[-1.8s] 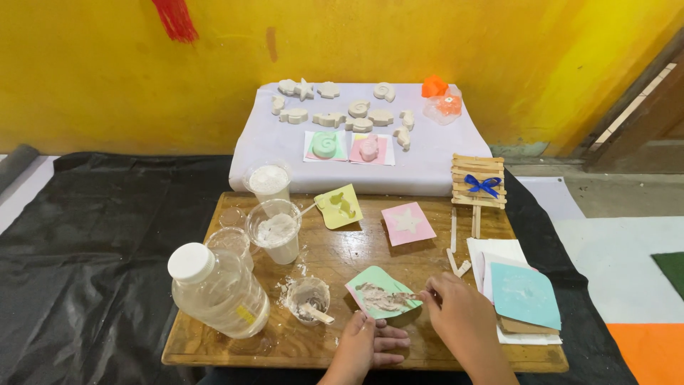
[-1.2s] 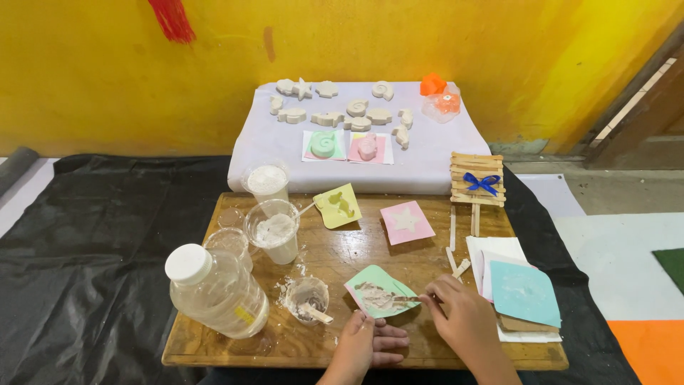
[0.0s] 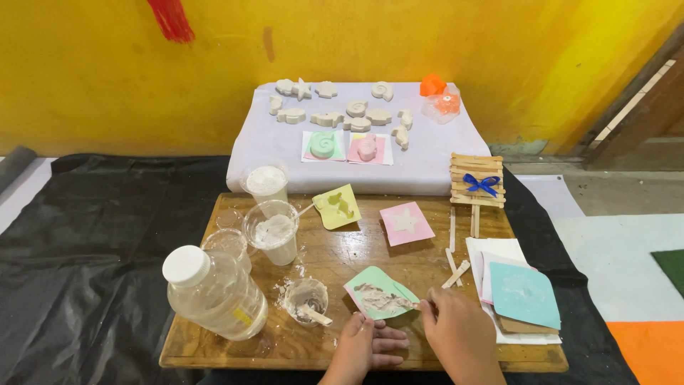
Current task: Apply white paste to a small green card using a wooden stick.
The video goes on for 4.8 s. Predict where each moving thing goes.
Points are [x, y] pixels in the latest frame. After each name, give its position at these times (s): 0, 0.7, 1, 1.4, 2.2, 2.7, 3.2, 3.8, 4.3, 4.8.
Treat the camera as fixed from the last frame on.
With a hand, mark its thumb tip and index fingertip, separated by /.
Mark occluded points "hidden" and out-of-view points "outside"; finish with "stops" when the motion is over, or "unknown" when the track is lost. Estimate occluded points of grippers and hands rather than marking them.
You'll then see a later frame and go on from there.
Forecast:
small green card mold: [379, 293] [382, 299] [383, 301] [383, 305] [390, 309] stops
wooden craft stick: [406, 304] [415, 298] [405, 310] [414, 312] [420, 320] [404, 331] [408, 317] [407, 322] [404, 328] [398, 328]
right hand: [425, 304]/[434, 315] [432, 315]/[422, 303] [412, 321]/[412, 310] [429, 327]/[425, 332] [436, 333]/[422, 314] [433, 352]/[410, 329] [432, 342]/[411, 320] [434, 346]/[411, 324] [434, 347]/[408, 327] [430, 348]/[403, 326]

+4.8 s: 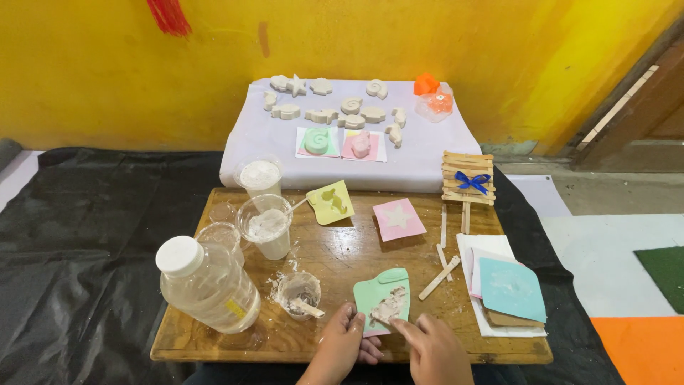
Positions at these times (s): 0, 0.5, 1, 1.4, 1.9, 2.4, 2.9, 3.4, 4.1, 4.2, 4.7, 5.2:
wooden craft stick: [389, 321] [394, 315] [382, 308] [378, 311] [377, 304] [386, 301] [382, 303] [405, 292] [389, 310] [390, 315] [388, 317] [397, 320]
right hand: [420, 341]/[395, 319] [425, 329]/[398, 316] [413, 299]/[387, 308] [409, 291]/[388, 307] [405, 286]/[384, 306] [415, 285]/[391, 303] [412, 292]/[389, 299] [431, 302]/[412, 288] [416, 337]/[398, 312] [415, 342]/[398, 316] [418, 333]/[396, 315] [426, 332]/[404, 320]

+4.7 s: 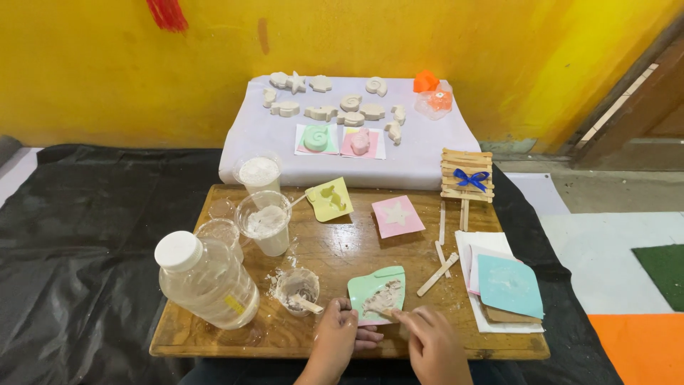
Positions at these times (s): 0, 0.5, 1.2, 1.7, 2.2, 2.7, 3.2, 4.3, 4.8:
wooden craft stick: [387, 312] [396, 316] [396, 308] [401, 308] [409, 296] [414, 292] [409, 291] [404, 280] [410, 286]
left hand: [354, 312]/[357, 309] [354, 313]/[355, 308] [353, 314]/[355, 310] [353, 313]/[355, 307] [358, 319]/[354, 303] [358, 315]/[354, 296] stops
right hand: [417, 328]/[395, 310] [424, 327]/[402, 315] [432, 324]/[409, 310] [422, 311]/[409, 306] [437, 308]/[415, 293] [440, 300]/[419, 288] [440, 303]/[415, 290] [434, 288]/[412, 279] [444, 300]/[421, 290]

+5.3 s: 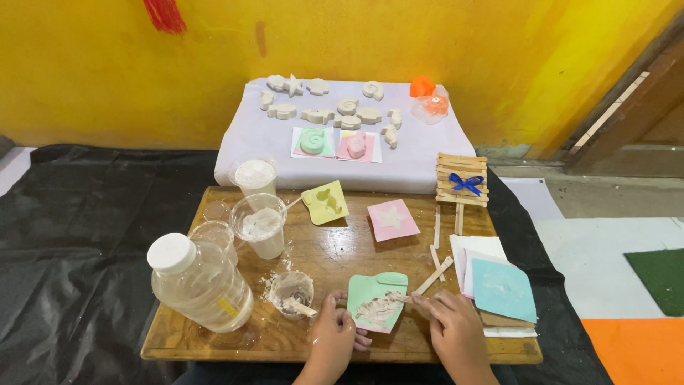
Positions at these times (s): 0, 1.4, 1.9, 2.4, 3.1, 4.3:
small green card mold: [377, 302] [376, 303] [376, 305] [374, 305] [375, 307] [377, 317]
wooden craft stick: [407, 299] [423, 300] [412, 310] [412, 306] [390, 329] [394, 311]
left hand: [348, 316]/[348, 299] [347, 316]/[348, 302] [349, 320]/[351, 312] [348, 321]/[350, 311] [356, 326]/[355, 315] [371, 338]/[374, 332]
right hand: [435, 314]/[416, 296] [445, 317]/[429, 304] [433, 335]/[420, 324] [437, 335]/[421, 308] [416, 356]/[400, 331] [427, 337]/[403, 309]

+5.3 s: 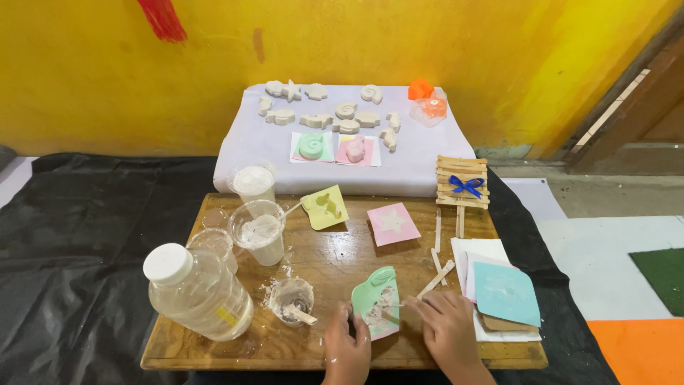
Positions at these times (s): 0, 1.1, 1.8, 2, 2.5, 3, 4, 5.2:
wooden craft stick: [398, 306] [403, 307] [415, 291] [429, 311] stops
small clear cup with paste residue: [292, 301] [292, 301] [309, 310] [322, 325] [329, 353] [330, 355] [327, 359] [334, 352]
paste-coated wooden mixing stick: [302, 315] [302, 315] [324, 320] [335, 339] [334, 342] [337, 347] [335, 359] [348, 372]
left hand: [357, 316]/[359, 319] [366, 340]/[358, 317] [319, 327]/[286, 292] [336, 333]/[305, 303] [338, 343]/[312, 322] [337, 342]/[313, 324] [321, 342]/[306, 334] [328, 338]/[313, 325]
right hand: [433, 314]/[408, 302] [432, 334]/[414, 309] [407, 327]/[409, 301] [345, 376]/[353, 340] [343, 335]/[356, 351] [359, 349]/[350, 348] [357, 355]/[356, 373] [368, 384]/outside

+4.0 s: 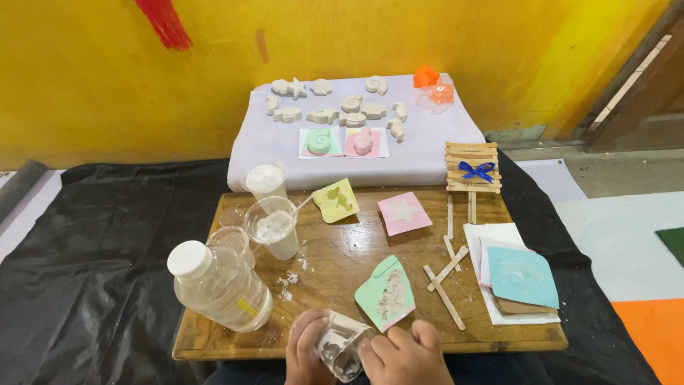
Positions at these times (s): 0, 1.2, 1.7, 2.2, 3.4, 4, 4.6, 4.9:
small clear cup with paste residue: [344, 345] [351, 339] [356, 338] [355, 352] [353, 346] [364, 355] stops
paste-coated wooden mixing stick: [352, 344] [365, 358] [369, 342] [367, 353] [363, 342] [364, 338] [372, 343] [376, 346]
left hand: [337, 329]/[323, 322] [345, 326]/[329, 314] [358, 328]/[337, 311] [375, 358]/[363, 325] [374, 357]/[370, 325] [380, 368]/[374, 331] [377, 362]/[385, 344] [372, 342]/[382, 349]
right hand: [372, 340]/[373, 358] [385, 369]/[386, 374] [387, 342]/[376, 337] [386, 325]/[381, 334] [375, 334]/[390, 348] [378, 334]/[385, 342] [386, 351]/[397, 368] [397, 348]/[416, 369]

